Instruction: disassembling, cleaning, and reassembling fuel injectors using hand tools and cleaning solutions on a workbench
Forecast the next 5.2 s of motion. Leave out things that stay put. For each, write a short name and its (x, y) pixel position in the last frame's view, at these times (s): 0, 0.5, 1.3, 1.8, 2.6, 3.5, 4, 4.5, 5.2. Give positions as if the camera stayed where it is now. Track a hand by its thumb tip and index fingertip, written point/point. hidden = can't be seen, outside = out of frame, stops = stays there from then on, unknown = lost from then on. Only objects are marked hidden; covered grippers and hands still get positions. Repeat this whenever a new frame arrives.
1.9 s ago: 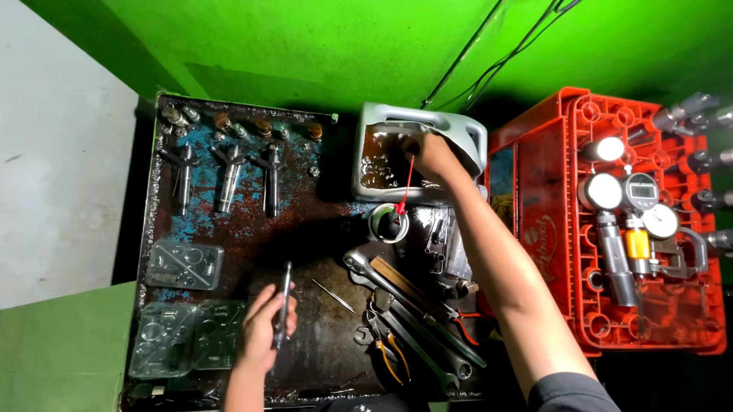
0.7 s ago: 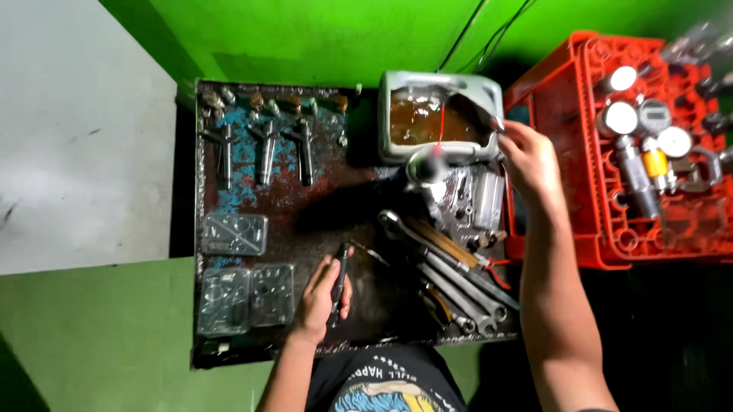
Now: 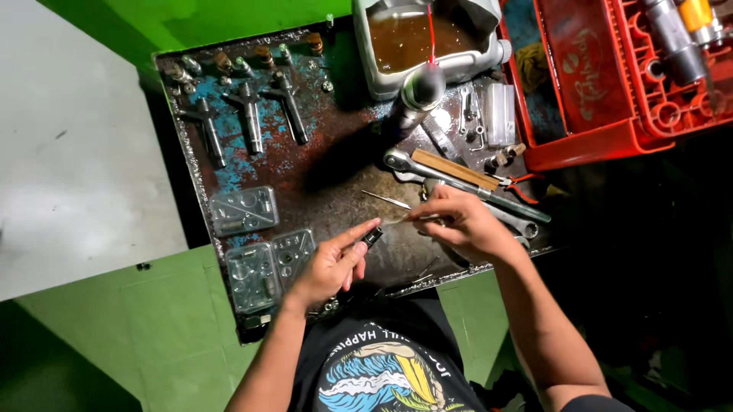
dark steel fuel injector body: (361, 248) (360, 252) (345, 269) (343, 272) (315, 262) (338, 262) stops
thin steel injector valve rod: (397, 221) (393, 221) (375, 251) hidden hidden hidden hidden hidden hidden
yellow and black cutting pliers: (452, 230) (452, 230) (452, 230) (452, 230) (451, 226) (380, 251) stops
left hand: (363, 245)/(375, 221) (360, 251)/(375, 232) (354, 267)/(366, 254) (349, 270)/(359, 256) (318, 253)/(325, 226) (342, 260)/(352, 234) (344, 265)/(356, 240) (344, 267)/(355, 242) (340, 264)/(349, 243)
right hand: (422, 225)/(410, 215) (397, 217)/(403, 199) (377, 249)/(380, 244) (370, 257)/(371, 258) (446, 242)/(461, 217) (376, 283)/(371, 250) (389, 279)/(374, 244) stops

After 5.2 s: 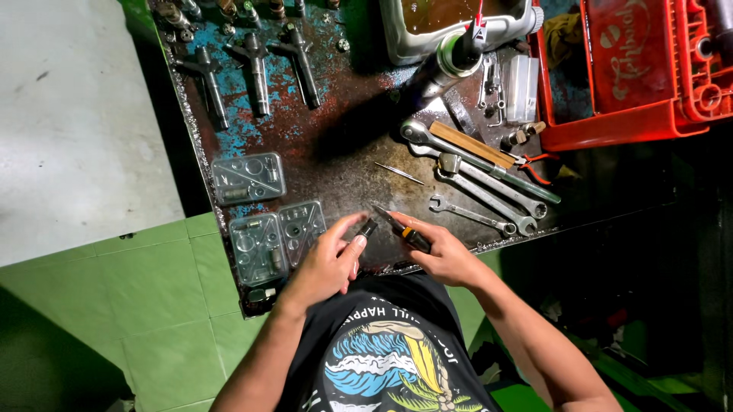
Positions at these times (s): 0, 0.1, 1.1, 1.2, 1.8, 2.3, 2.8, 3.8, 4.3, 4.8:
dark steel fuel injector body: (356, 243) (352, 254) (321, 258) (329, 256) (347, 256) (336, 255) (340, 260) (345, 237) (337, 245) (338, 255)
thin steel injector valve rod: hidden hidden hidden (403, 197) (411, 197) (418, 197) (404, 199) hidden hidden hidden
yellow and black cutting pliers: (404, 231) (403, 231) (452, 204) (447, 203) (408, 238) (479, 203) (449, 211) (474, 202) (477, 210) (477, 210)
left hand: (361, 239)/(369, 218) (361, 238)/(377, 239) (331, 249)/(349, 235) (338, 248)/(357, 235) (359, 235)/(380, 229) (342, 250)/(359, 240) (349, 248)/(369, 239) (354, 236)/(361, 210) (344, 238)/(338, 215) (351, 247)/(349, 220)
right hand: (411, 252)/(391, 215) (413, 251)/(391, 216) (443, 223)/(446, 190) (435, 219)/(440, 189) (411, 254)/(395, 214) (460, 215)/(466, 178) (431, 224)/(435, 189) (469, 220)/(479, 195) (395, 242)/(403, 242) (392, 240)/(401, 240)

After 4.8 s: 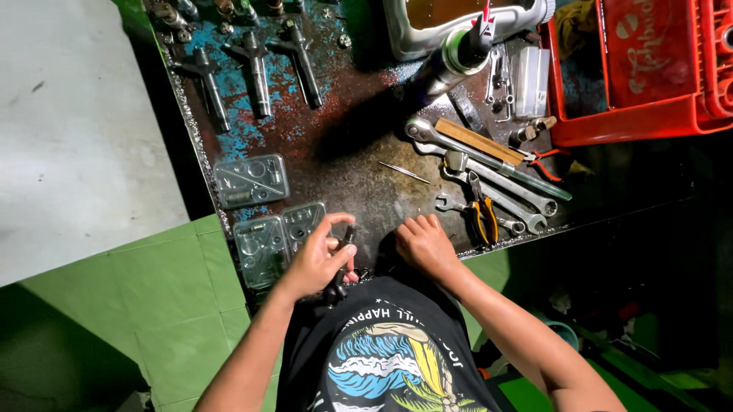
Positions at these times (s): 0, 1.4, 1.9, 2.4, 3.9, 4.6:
dark steel fuel injector body: (341, 259) (368, 266) (359, 261) (365, 254) (321, 244) (331, 222)
yellow and black cutting pliers: (482, 209) (482, 209) (482, 200) (408, 245) hidden (442, 230)
left hand: (354, 250)/(352, 222) (384, 267)/(392, 253) (369, 257)/(386, 238) (379, 254)/(379, 241) (331, 237)/(343, 224) (341, 214)/(350, 210)
right hand: (397, 240)/(406, 240) (413, 244)/(409, 244) (469, 215)/(482, 188) (409, 270)/(396, 234) (337, 145)/(335, 132) (352, 209)/(356, 201)

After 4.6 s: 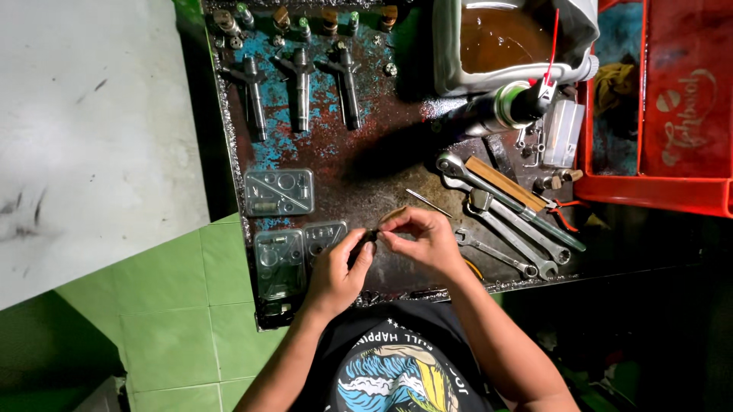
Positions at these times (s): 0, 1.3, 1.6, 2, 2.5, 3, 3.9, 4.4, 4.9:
dark steel fuel injector body: (359, 248) (351, 229) (361, 245) (370, 268) (374, 246) (333, 239) (338, 197) (348, 198) (346, 195)
slim pointed metal pick: (428, 203) (428, 203) (428, 203) (428, 203) (428, 203) (431, 204) (397, 217) (371, 228) (377, 233)
left hand: (370, 243)/(378, 239) (362, 227)/(367, 219) (375, 243)/(374, 234) (387, 271)/(384, 261) (385, 253)/(385, 224) (318, 203)/(318, 195) (310, 168)/(331, 177) (316, 161)/(340, 171) (322, 160)/(320, 157)
right hand: (380, 238)/(384, 230) (369, 215)/(365, 216) (380, 238)/(381, 233) (392, 262)/(394, 260) (395, 230)/(402, 228) (445, 221)/(446, 212) (382, 249)/(371, 224) (376, 261)/(378, 209) (366, 244)/(367, 209)

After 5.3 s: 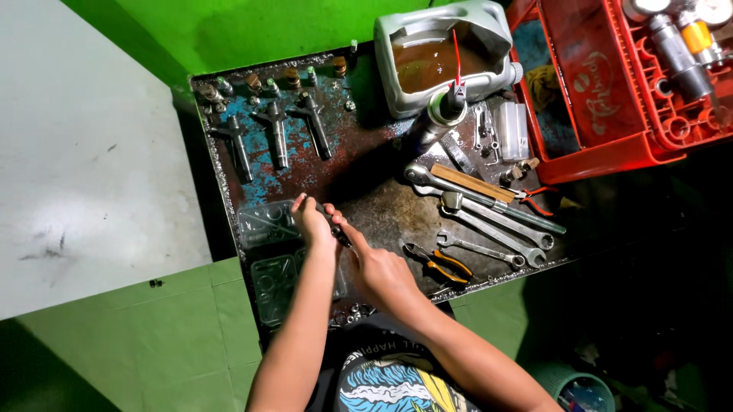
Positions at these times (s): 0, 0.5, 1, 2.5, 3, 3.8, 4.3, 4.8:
dark steel fuel injector body: (331, 222) (336, 219) (340, 220) (378, 226) (367, 239) (388, 251) (388, 243) (388, 235)
thin steel injector valve rod: hidden hidden hidden hidden (376, 225) (419, 222) (476, 226) (505, 214)
slim pointed metal pick: (359, 242) (366, 246) (367, 247) hidden hidden (419, 226) stops
left hand: (309, 197)/(305, 193) (312, 193)/(308, 190) (313, 191)/(309, 187) (381, 232)/(378, 205) (377, 239)/(374, 227) (394, 249)/(388, 242) (386, 231)/(378, 225) (461, 209)/(453, 195)
right hand: (351, 254)/(342, 227) (368, 258)/(358, 228) (367, 253)/(362, 220) (387, 223)/(383, 205) (380, 211)/(377, 200) (445, 199)/(440, 200) (504, 223)/(505, 220) (520, 231)/(521, 227)

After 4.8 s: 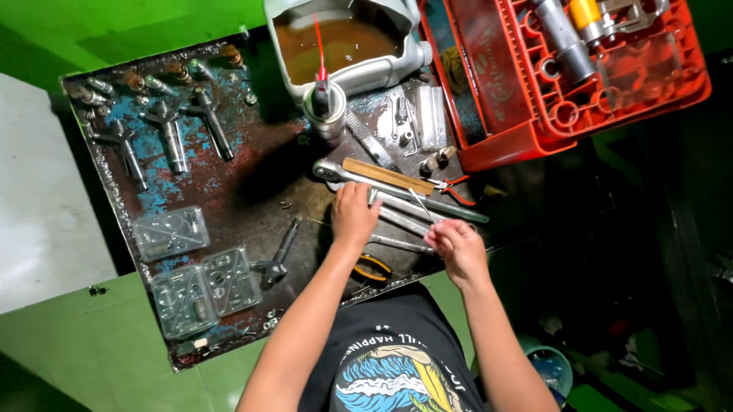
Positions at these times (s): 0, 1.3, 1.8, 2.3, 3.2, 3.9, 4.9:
thin steel injector valve rod: (423, 207) (304, 242) (255, 271) (280, 257) (245, 267) (237, 264) (243, 278)
small metal magnifying loupe: (372, 197) (278, 249) (213, 276) (228, 252) (219, 263) (195, 270) hidden
left hand: (379, 204)/(368, 190) (285, 244)/(269, 209) (234, 287)/(239, 267) (225, 275)/(218, 226) (216, 277)/(227, 252) (209, 271)/(218, 257) (206, 290)/(226, 281)
right hand: (437, 225)/(440, 220) (325, 238)/(312, 236) (295, 263)/(283, 263) (314, 258)/(301, 254) (265, 261)/(254, 261) (275, 257)/(263, 257) (285, 264)/(278, 265)

